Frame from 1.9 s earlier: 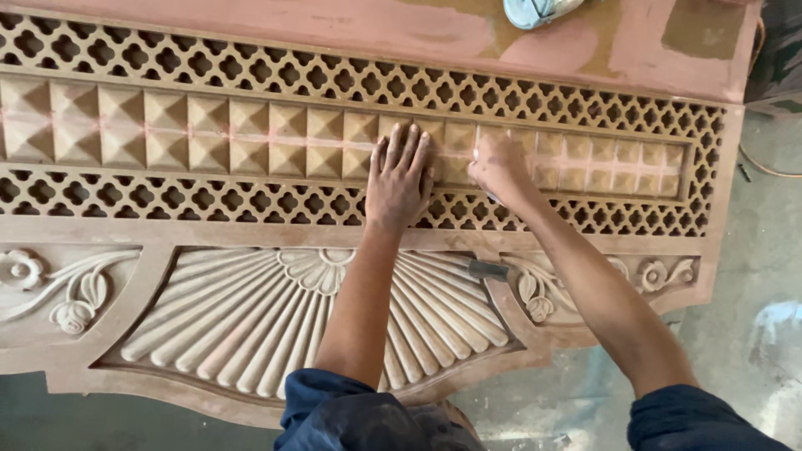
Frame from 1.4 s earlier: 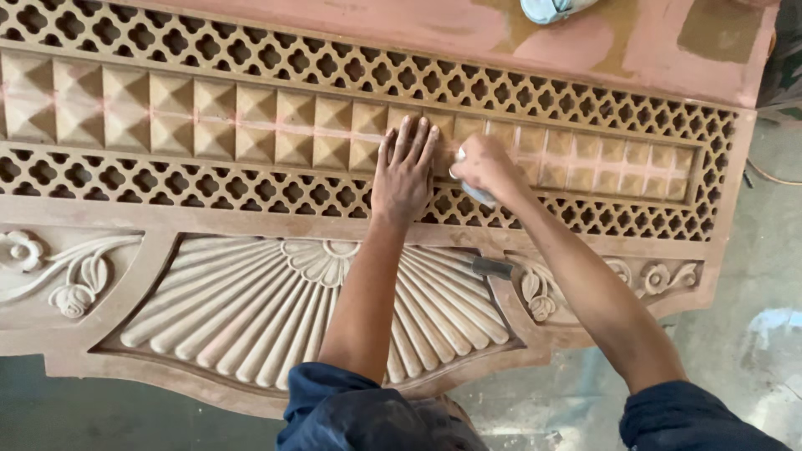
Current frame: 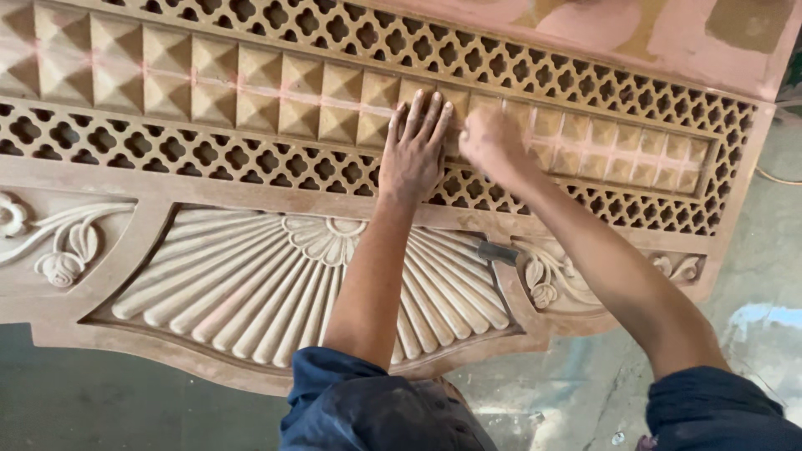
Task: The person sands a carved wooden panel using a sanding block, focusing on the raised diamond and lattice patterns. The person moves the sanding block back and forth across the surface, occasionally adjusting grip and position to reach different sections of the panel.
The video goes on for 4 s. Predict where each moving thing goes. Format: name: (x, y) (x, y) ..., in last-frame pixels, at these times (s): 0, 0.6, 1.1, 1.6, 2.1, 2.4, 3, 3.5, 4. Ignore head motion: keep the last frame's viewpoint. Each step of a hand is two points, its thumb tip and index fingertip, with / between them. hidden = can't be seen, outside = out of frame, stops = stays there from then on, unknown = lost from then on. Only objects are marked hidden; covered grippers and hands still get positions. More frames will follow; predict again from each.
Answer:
folded grey sandpaper: hidden (484, 128) (477, 131) (476, 152) (476, 174) (484, 145) (488, 168) (467, 144) hidden
left hand: (438, 150)/(448, 106) (445, 144)/(450, 102) (442, 136)/(448, 96) (437, 139)/(453, 97) (444, 141)/(450, 93) (451, 132)/(454, 89) (444, 140)/(448, 98) (447, 135)/(448, 94) (442, 134)/(449, 93)
right hand: (478, 128)/(480, 140) (475, 107)/(483, 113) (473, 105)/(475, 115) (474, 99)/(472, 113) (472, 111)/(478, 122) (473, 115)/(476, 124) (474, 145)/(479, 145) (470, 135)/(485, 146) (476, 113)/(487, 118)

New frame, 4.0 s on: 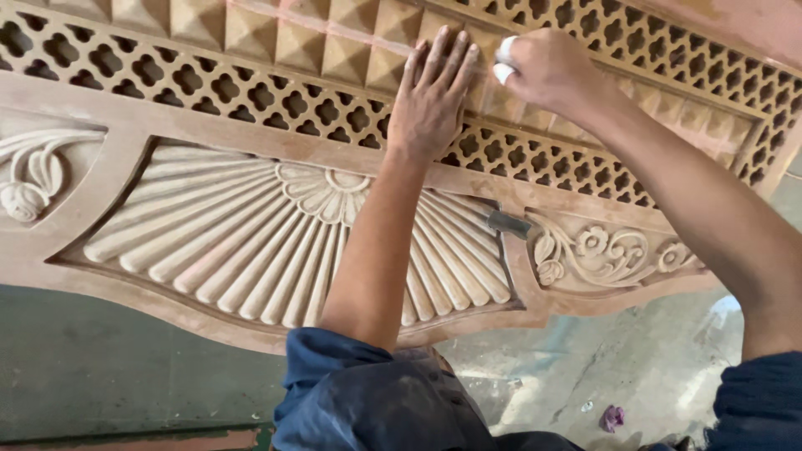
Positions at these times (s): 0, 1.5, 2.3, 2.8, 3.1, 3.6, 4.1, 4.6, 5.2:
folded grey sandpaper: hidden (500, 103) (518, 209) (457, 280) (423, 266) (450, 243) (505, 234) (501, 215) (488, 167)
left hand: (463, 89)/(477, 41) (467, 90)/(472, 38) (482, 99)/(495, 53) (467, 182)/(468, 169) (432, 268)/(433, 239) (420, 240)/(424, 227) (491, 239)/(491, 212) (486, 215)/(491, 207) (473, 174)/(478, 165)
right hand: (504, 69)/(515, 77) (494, 55)/(500, 58) (514, 177)/(512, 173) (459, 271)/(459, 264) (431, 268)/(432, 254) (482, 250)/(491, 225) (509, 239)/(513, 217) (509, 219)/(519, 200) (492, 147)/(495, 137)

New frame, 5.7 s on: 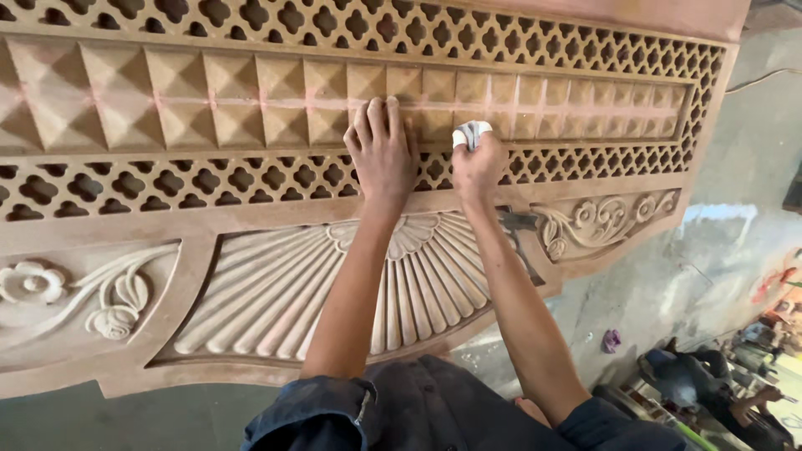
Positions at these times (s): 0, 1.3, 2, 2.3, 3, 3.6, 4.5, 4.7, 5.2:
folded grey sandpaper: (472, 134) (468, 123) (470, 107) (462, 88) (459, 60) (450, 52) (419, 103) (428, 62) (423, 88)
left hand: (408, 123)/(388, 99) (410, 123)/(388, 94) (411, 129)/(392, 98) (404, 124)/(382, 97) (404, 116)/(382, 93) (374, 104)/(344, 79) stops
right hand: (455, 133)/(458, 132) (473, 121)/(468, 121) (453, 128)/(459, 134) (454, 120)/(457, 123) (451, 105)/(452, 106) (453, 94)/(436, 100) (433, 118)/(434, 121) (416, 109)/(423, 107) (427, 96)/(424, 107)

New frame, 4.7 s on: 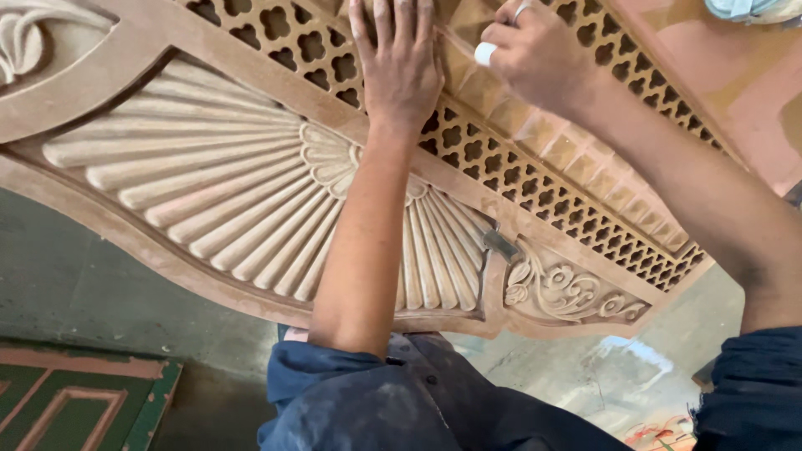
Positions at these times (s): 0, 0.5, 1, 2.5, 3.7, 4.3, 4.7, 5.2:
folded grey sandpaper: (515, 16) (492, 44) (525, 4) (538, 11) (493, 37) outside (477, 31) (499, 7)
left hand: (430, 35)/outside (432, 34)/outside (430, 35)/outside (433, 31)/outside (425, 29)/outside (402, 40)/outside unknown
right hand: (474, 62)/(481, 66) (491, 55)/(481, 66) (493, 52)/(482, 58) (522, 8)/(501, 22) (470, 57)/(466, 68) (478, 27)/(465, 24) (465, 44)/(460, 55) (460, 43)/(457, 55)

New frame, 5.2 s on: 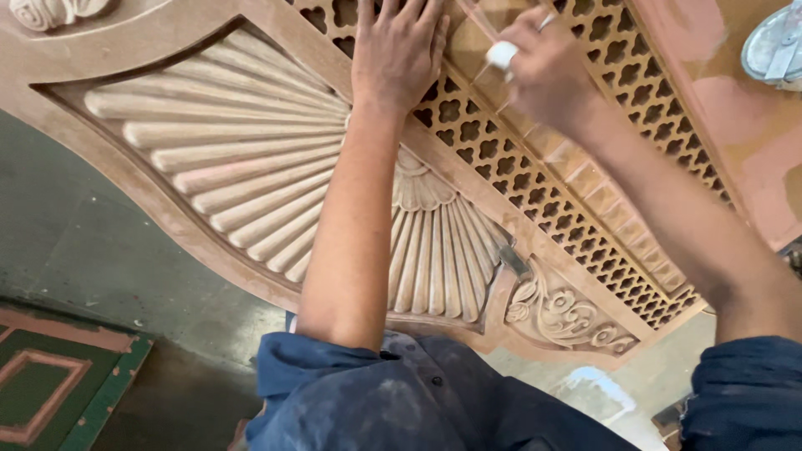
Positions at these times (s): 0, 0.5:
folded grey sandpaper: (543, 24) (516, 50)

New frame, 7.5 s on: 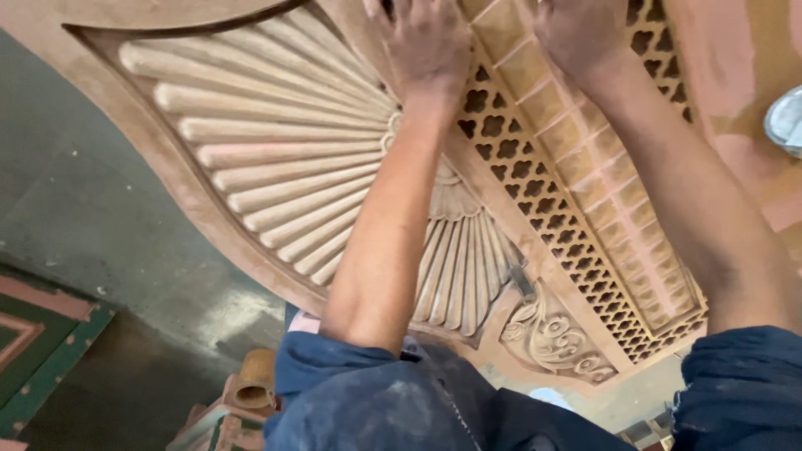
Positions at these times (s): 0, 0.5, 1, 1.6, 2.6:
folded grey sandpaper: hidden hidden hidden (580, 1) (460, 138)

